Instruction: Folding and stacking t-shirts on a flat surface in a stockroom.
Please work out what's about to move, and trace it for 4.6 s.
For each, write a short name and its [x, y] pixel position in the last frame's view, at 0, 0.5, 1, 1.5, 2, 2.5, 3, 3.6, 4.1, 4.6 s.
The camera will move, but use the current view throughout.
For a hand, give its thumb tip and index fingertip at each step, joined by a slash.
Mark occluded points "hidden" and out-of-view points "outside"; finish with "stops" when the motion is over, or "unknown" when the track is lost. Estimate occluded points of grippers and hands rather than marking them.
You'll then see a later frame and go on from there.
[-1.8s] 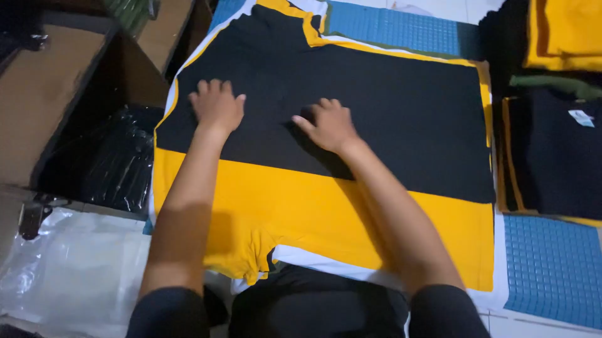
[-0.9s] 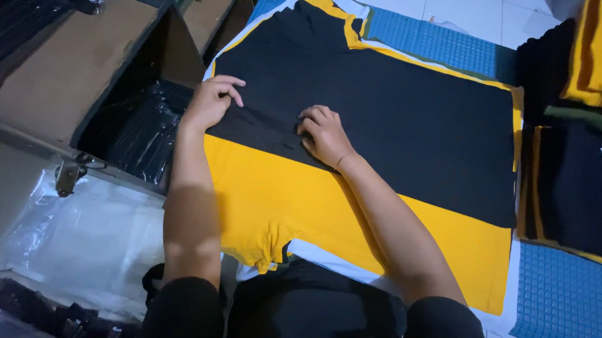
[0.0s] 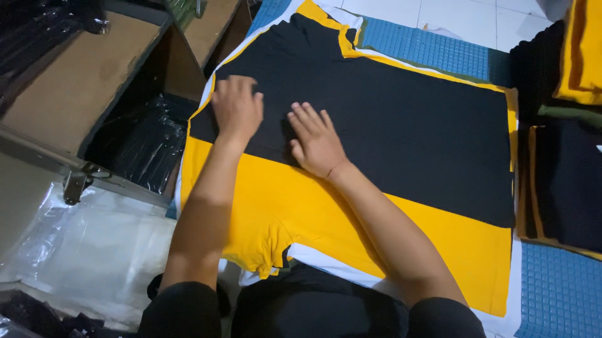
black t-shirt: [353, 122] [352, 120] [352, 120] [352, 120] [353, 116] [349, 152] [347, 168] [330, 165] [339, 165] [338, 185]
left hand: [260, 96]/[253, 84] [290, 120]/[279, 100] [268, 117]/[253, 90] [238, 152]/[243, 128] [215, 139]/[236, 117] [189, 171]/[214, 145] [219, 214]/[233, 170] [350, 105]/[350, 98] [341, 99]/[342, 97] [319, 158]/[320, 158]
right hand: [294, 144]/[288, 115] [311, 156]/[326, 125] [446, 172]/[469, 154] [452, 212]/[467, 185] [490, 206]/[480, 179] [496, 252]/[492, 218] [465, 293]/[482, 251] [459, 128]/[473, 134] [483, 138]/[503, 139] [492, 224]/[496, 218]

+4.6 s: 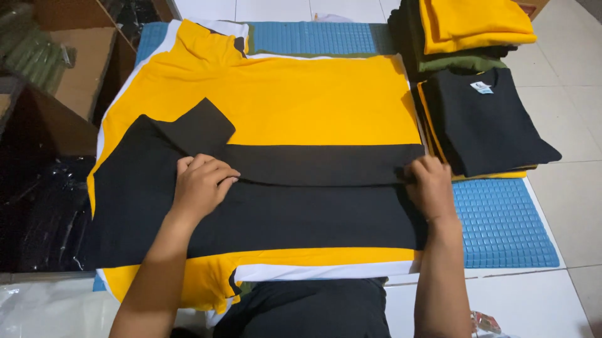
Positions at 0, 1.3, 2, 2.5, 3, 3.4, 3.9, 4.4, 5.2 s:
black t-shirt: [263, 195] [264, 190] [281, 203] [276, 201] [266, 204] [262, 203] [270, 201] stops
left hand: [233, 176]/[234, 176] [108, 163]/[105, 157] [109, 165]/[109, 152] [129, 150]/[130, 140] [215, 198]/[220, 186] [223, 211]/[225, 198] [244, 208]/[250, 198] [132, 204]/[134, 190] [115, 244]/[133, 212]
right hand: [411, 182]/[410, 176] [210, 118]/[215, 110] [179, 269]/[173, 243] [316, 196]/[314, 156] [433, 179]/[420, 155] [425, 208]/[415, 177] [353, 174]/[362, 149] [326, 176]/[331, 146] [197, 222]/[203, 217]

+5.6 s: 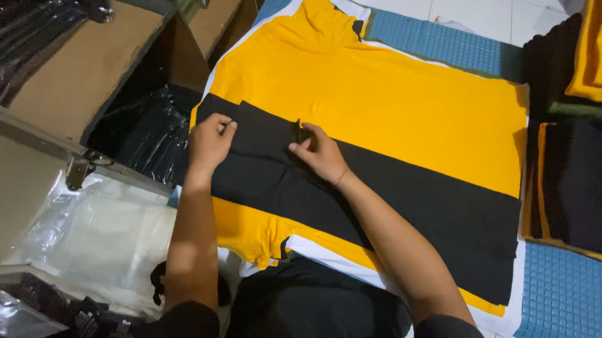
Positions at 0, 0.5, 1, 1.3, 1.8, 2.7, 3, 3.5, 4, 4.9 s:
black t-shirt: [348, 190] [349, 193] [346, 189] [346, 189] [346, 189] [342, 192] [347, 190] [343, 188] [318, 178] [292, 172]
left hand: [233, 125]/[230, 123] [223, 128]/[220, 108] [285, 160]/[283, 129] [285, 160]/[282, 132] [286, 159]/[285, 129] [495, 205]/[498, 186] [506, 204]/[511, 200] [465, 205]/[473, 188] [357, 169]/[374, 166] [324, 173]/[311, 131]
right hand: [291, 147]/[303, 126] [294, 156]/[301, 133] [306, 165]/[318, 139] [374, 175]/[390, 154] [489, 209]/[518, 198] [525, 241]/[536, 231] [526, 232]/[536, 231] [508, 235]/[515, 243] [420, 196]/[434, 157] [415, 172]/[420, 150]

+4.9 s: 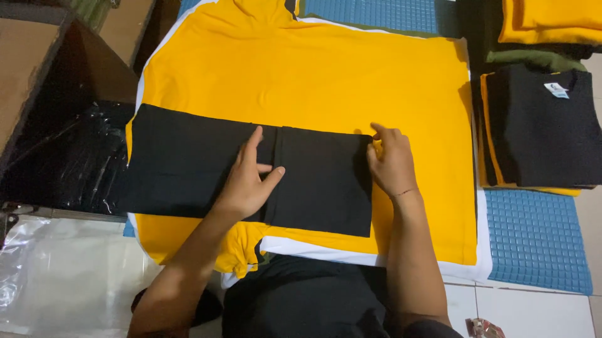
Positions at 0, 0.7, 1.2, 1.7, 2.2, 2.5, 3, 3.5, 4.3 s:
black t-shirt: [249, 174] [254, 173] [255, 175] [330, 181] [347, 186] [310, 178] [294, 176] [313, 156] [318, 151]
left hand: [280, 169]/[258, 128] [318, 162]/[309, 134] [296, 189]/[292, 163] [346, 250]/[359, 213] [315, 171]/[340, 165] [277, 160]/[286, 146] [245, 164]/[231, 129] [317, 164]/[307, 157] [283, 196]/[268, 164]
right hand: [372, 147]/[373, 125] [334, 166]/[352, 140] [354, 179]/[371, 173] [451, 181]/[456, 179] [428, 173]/[439, 164] [288, 170]/[292, 168] [339, 157]/[358, 163] [342, 156]/[351, 144] [362, 190]/[377, 173]

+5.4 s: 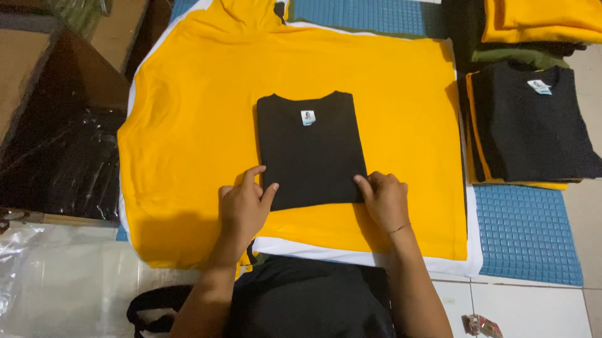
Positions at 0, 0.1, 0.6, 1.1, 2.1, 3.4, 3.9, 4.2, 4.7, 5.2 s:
black t-shirt: [310, 152] [311, 153] [310, 153] [310, 153] [552, 123] [504, 123] stops
yellow t-shirt: [246, 141] [246, 141] [246, 141] [246, 141] [246, 141] [246, 141] [293, 140] [296, 140] [300, 130] [304, 106]
left hand: [275, 187]/[262, 171] [275, 188]/[263, 172] [309, 179]/[310, 149] [275, 164]/[254, 149] [507, 139]/[494, 98] [285, 244]/[302, 229] [255, 215]/[264, 214] [206, 246]/[187, 228] [106, 178]/[102, 161] [121, 47]/[117, 59]
right hand: [356, 177]/[363, 186] [364, 176]/[372, 188] [308, 166]/[311, 141] [353, 162]/[371, 144] outside [424, 214]/[426, 195] [407, 211]/[399, 209] [455, 227]/[448, 217] [471, 193]/[471, 182] [446, 120]/[452, 113]

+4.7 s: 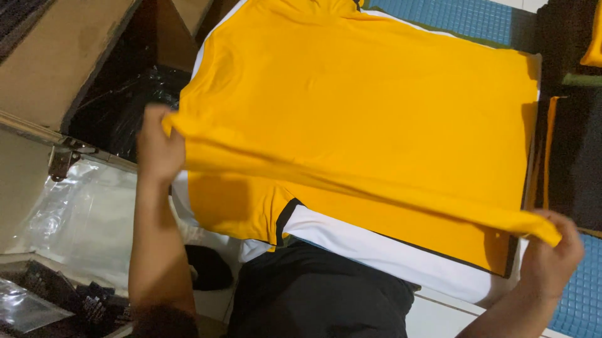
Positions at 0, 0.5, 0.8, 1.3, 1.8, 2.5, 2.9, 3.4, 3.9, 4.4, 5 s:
yellow t-shirt: [353, 122] [361, 97] [363, 94] [358, 94] [359, 91] [352, 117] [356, 119] [356, 119] [355, 123] [358, 127] [357, 130]
left hand: [172, 131]/[172, 114] [207, 7]/[201, 19] [199, 101]/[188, 95] [182, 96]/[180, 103] [177, 90]/[176, 95] [165, 125]/[157, 125] [199, 125]/[184, 111] [276, 134]/[266, 111] [261, 60]/[252, 55] [196, 113]/[212, 102] [250, 117]/[263, 106]
right hand: [535, 226]/[538, 214] [523, 141]/[532, 135] [504, 177]/[547, 164] [516, 189]/[545, 176] [528, 195]/[544, 186] [521, 249]/[536, 239] [529, 223]/[555, 213] [467, 175]/[492, 159] [305, 100]/[317, 99] [284, 131]/[288, 126] [285, 158]/[280, 152]

